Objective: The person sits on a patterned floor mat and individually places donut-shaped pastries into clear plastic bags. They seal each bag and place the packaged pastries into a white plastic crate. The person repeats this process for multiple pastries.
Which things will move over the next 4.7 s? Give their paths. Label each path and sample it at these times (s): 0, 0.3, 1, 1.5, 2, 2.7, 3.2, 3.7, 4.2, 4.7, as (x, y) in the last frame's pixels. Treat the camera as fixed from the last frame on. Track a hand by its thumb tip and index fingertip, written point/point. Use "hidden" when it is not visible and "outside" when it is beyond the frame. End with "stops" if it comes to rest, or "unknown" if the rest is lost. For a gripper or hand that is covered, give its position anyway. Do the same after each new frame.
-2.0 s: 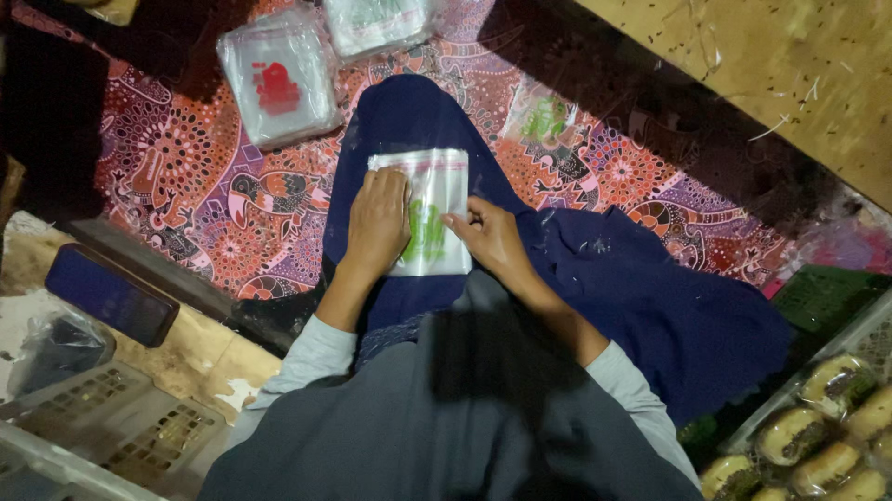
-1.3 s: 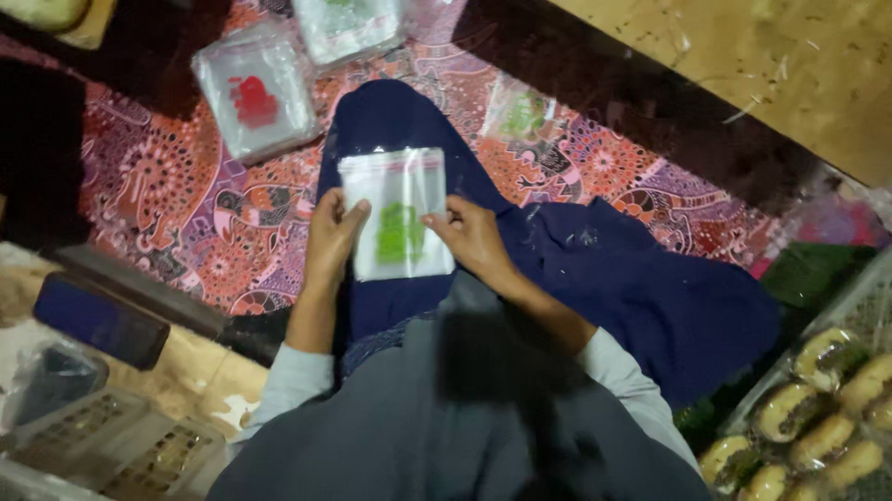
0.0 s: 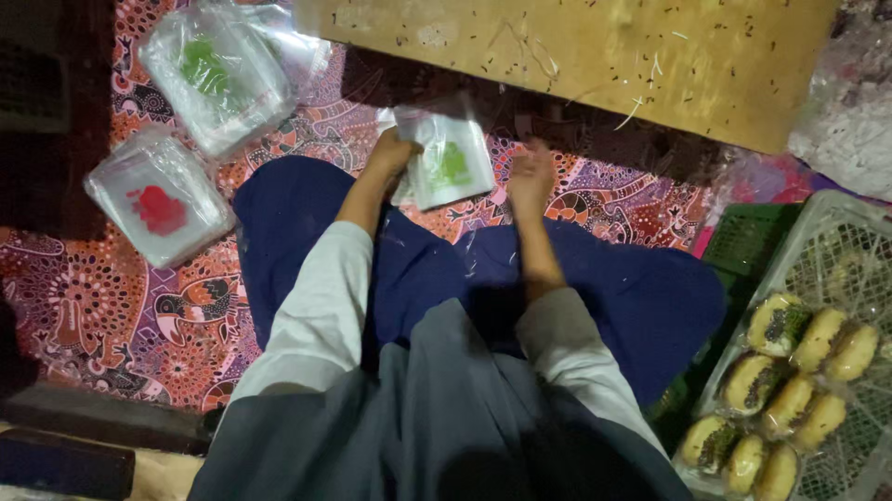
stack of clear bags with green logo: (446, 157) (426, 150) stops
clear plastic bag with green logo: hidden hidden hidden (430, 131) (427, 42) outside outside outside (300, 52) (289, 77)
donut with chocolate sprinkles and cheese: hidden hidden hidden hidden hidden outside outside outside (305, 53) (296, 80)
left hand: (419, 148)/(419, 140) (400, 144)/(389, 113) (416, 138)/(421, 132) (405, 99)/(407, 70) (412, 103)/(366, 21) outside outside (387, 63)/(365, 36) (345, 110)/(335, 104) (264, 82)/(315, 51)
right hand: (516, 151)/(529, 138) (502, 164)/(502, 153) (462, 129)/(481, 114) (450, 109)/(449, 94) (415, 91)/(418, 18) outside outside (360, 29)/outside (331, 92)/(319, 8) (303, 114)/(303, 35)

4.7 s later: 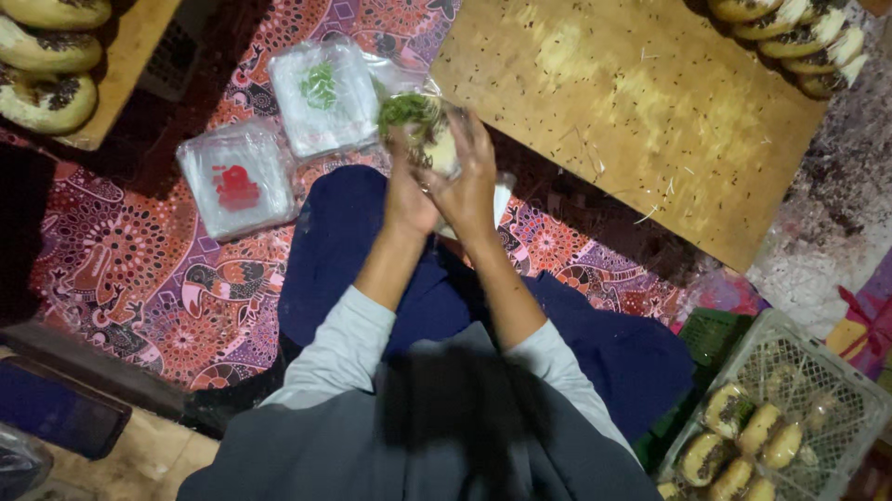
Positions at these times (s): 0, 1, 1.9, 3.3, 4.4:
clear plastic bag with green logo: (417, 131) (374, 247) (401, 218) (532, 236) hidden
donut with chocolate sprinkles and cheese: (421, 135) (375, 252) (401, 218) (532, 236) hidden
left hand: (395, 130)/(432, 114) (341, 229)/(348, 225) (387, 240)/(388, 229) (484, 194)/(492, 165) (497, 189)/(491, 184)
right hand: (421, 163)/(451, 108) (388, 236)/(393, 224) (418, 257)/(421, 206) (560, 226)/(557, 223) (521, 187)/(518, 180)

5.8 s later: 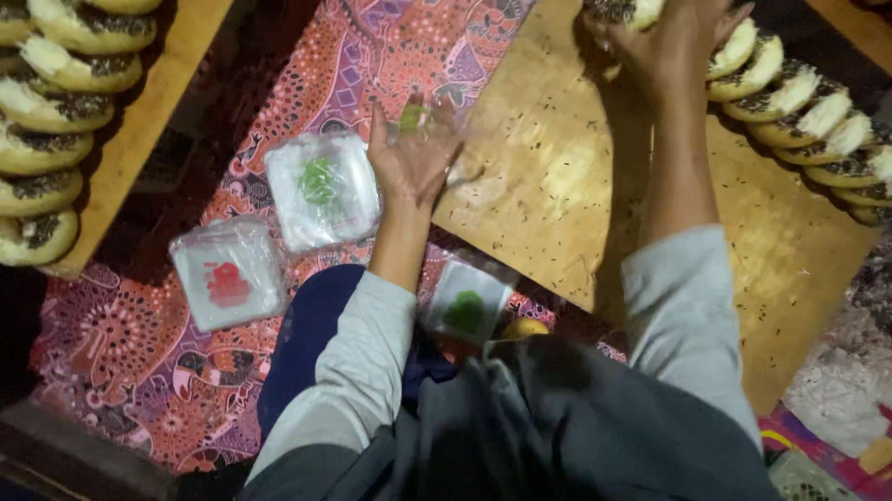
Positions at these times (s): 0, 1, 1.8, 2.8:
clear plastic bag with green logo: (422, 132) (430, 230) (305, 435) (338, 436)
donut with chocolate sprinkles and cheese: (623, 13) (433, 224) (309, 451) (338, 444)
left hand: (372, 104)/(415, 95) (461, 302)/(461, 291) (299, 397)/(300, 382) (291, 428)/(299, 417)
right hand: (609, 35)/outside (440, 262)/(474, 212) (295, 443)/(266, 431) (438, 331)/(438, 317)

